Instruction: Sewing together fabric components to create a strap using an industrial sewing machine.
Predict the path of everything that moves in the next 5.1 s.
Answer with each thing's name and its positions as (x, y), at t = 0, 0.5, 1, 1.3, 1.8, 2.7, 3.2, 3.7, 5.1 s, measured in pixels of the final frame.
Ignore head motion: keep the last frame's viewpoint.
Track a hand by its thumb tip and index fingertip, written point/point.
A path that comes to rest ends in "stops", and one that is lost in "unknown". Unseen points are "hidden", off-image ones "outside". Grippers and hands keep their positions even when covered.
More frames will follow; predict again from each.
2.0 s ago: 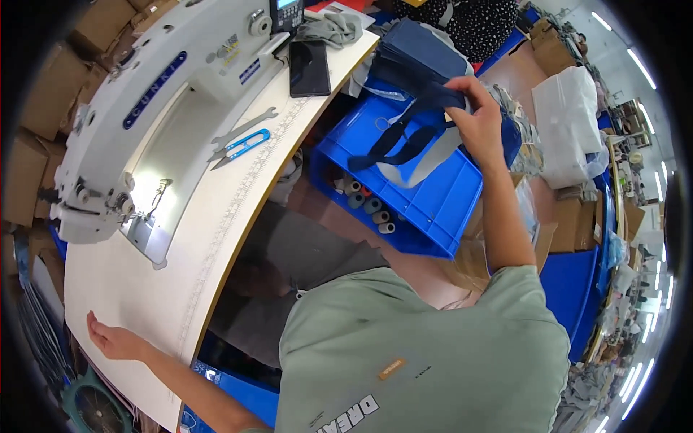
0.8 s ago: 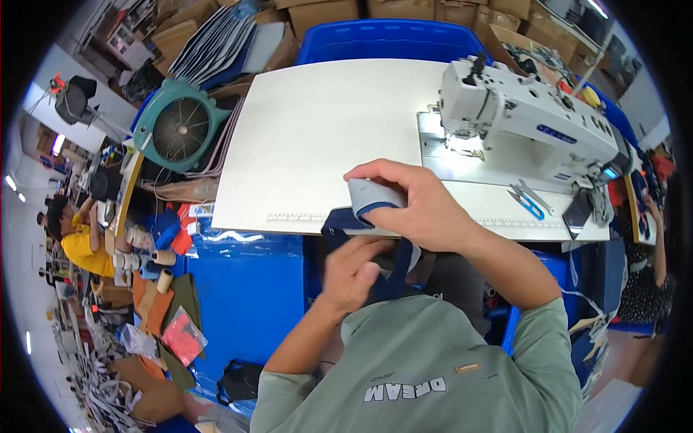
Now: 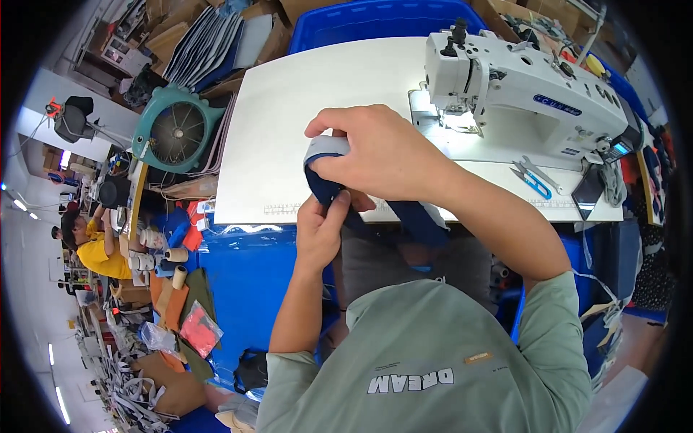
navy and gray fabric strap: (328, 173) (343, 219) (274, 217) (251, 228) (314, 195) (242, 192) (338, 183) (317, 203) (258, 254)
left hand: (350, 198)/(350, 178) (287, 210)/(307, 164) (256, 246)/(290, 228) (199, 216)/(209, 203) (198, 216)/(206, 207) unknown
right hand: (334, 160)/(323, 136) (350, 239)/(327, 209) (283, 237)/(281, 230) (312, 253)/(303, 234) (373, 165)/(356, 124) (366, 208)/(360, 201) (444, 160)/(457, 137) (406, 175)/(398, 167) (311, 128)/(299, 162)

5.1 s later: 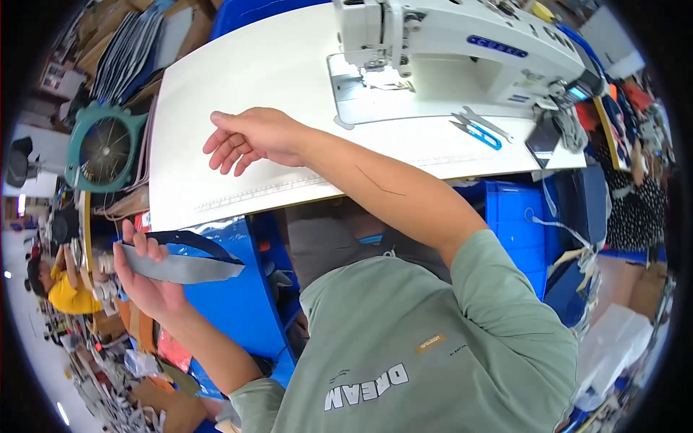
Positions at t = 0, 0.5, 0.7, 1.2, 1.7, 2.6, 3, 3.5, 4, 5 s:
navy and gray fabric strap: (189, 262) (320, 201) (311, 213) (265, 263) (255, 279) (300, 233) (276, 243) (247, 259) (249, 257) (231, 258)
left hand: (117, 247)/(129, 224) (354, 200)/(351, 179) (342, 205)/(340, 195) (256, 276)/(259, 276) (224, 276)/(241, 254) (257, 226)/(275, 207) (248, 239)/(255, 220) (225, 260)/(242, 243) (228, 253)/(240, 240) (194, 255)/(200, 237)
right hand: (214, 115)/(210, 154) (236, 129)/(238, 155) (233, 145)/(240, 168) (244, 176)/(250, 182) (260, 237)/(269, 234) (319, 256)/(318, 248) (285, 252)/(284, 257) (250, 265)/(251, 260) (266, 269)/(260, 266) (251, 262)/(251, 268)

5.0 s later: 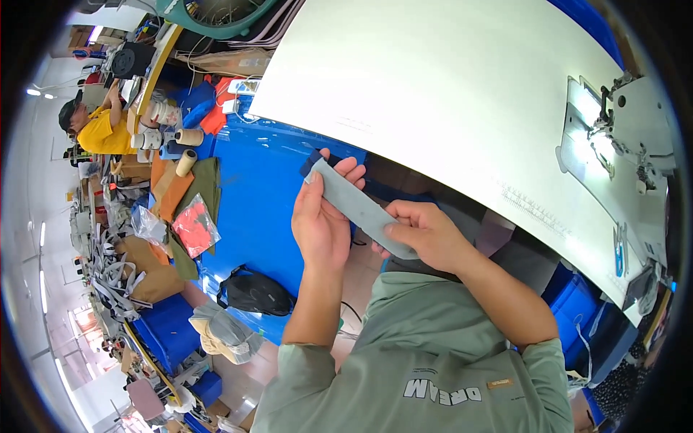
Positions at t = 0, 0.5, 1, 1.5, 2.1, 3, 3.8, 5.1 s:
navy and gray fabric strap: (360, 208) (326, 215) (506, 155) (546, 182) (550, 200) stops
left hand: (310, 176)/(325, 154) (241, 155)/(265, 140) (505, 35)/(513, 45) (570, 111)/(557, 111) (566, 129)/(546, 122) (576, 137)/(563, 128) (576, 133)/(566, 123) (571, 117)/(569, 108)
right hand: (385, 230)/(378, 234) (381, 294)/(384, 277) (480, 262)/(461, 271) (517, 256)/(500, 251) (537, 265)/(511, 260) (523, 265)/(514, 278) (527, 259)/(517, 268) (542, 250)/(531, 252)

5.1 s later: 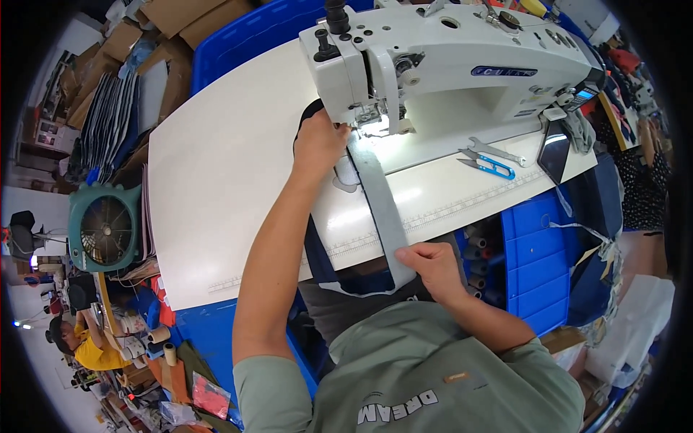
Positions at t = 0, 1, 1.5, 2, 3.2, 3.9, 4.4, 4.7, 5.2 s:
navy and gray fabric strap: (379, 206) (391, 251) (393, 253) (387, 234) (380, 207) (374, 192) (366, 186) (373, 208) (374, 227)
left hand: (344, 127)/(340, 121) (389, 309)/(398, 311) (400, 317)/(401, 322) (399, 315)/(395, 325) (384, 234)/(385, 213) (374, 189)/(372, 167) (363, 224)/(359, 212) (381, 303)/(373, 292) (400, 321)/(406, 318)
right hand: (399, 253)/(396, 260) (405, 335)/(396, 332) (416, 327)/(400, 333) (421, 314)/(417, 309) (420, 322)/(410, 316) (403, 236)/(392, 226) (390, 199)/(381, 183) (398, 226)/(379, 221) (411, 285)/(415, 277)

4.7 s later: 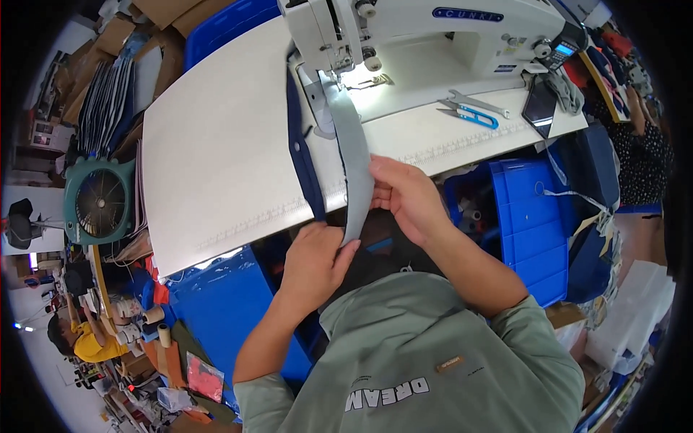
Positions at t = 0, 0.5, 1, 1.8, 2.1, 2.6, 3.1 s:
navy and gray fabric strap: (349, 152) (354, 177) (358, 158) (342, 117) (334, 109) (343, 129) (338, 127)
left hand: (362, 251)/(353, 241) (385, 275)/(392, 274) (363, 185)/(357, 182) (360, 154)/(356, 131) (352, 144)/(351, 125) (344, 132)/(345, 119) (330, 95)/(331, 90)
right hand: (374, 166)/(356, 166) (394, 236)/(397, 225) (398, 261)/(391, 253) (388, 210)/(377, 202) (380, 174)/(368, 162) (372, 145)/(357, 131) (367, 141)/(356, 129)

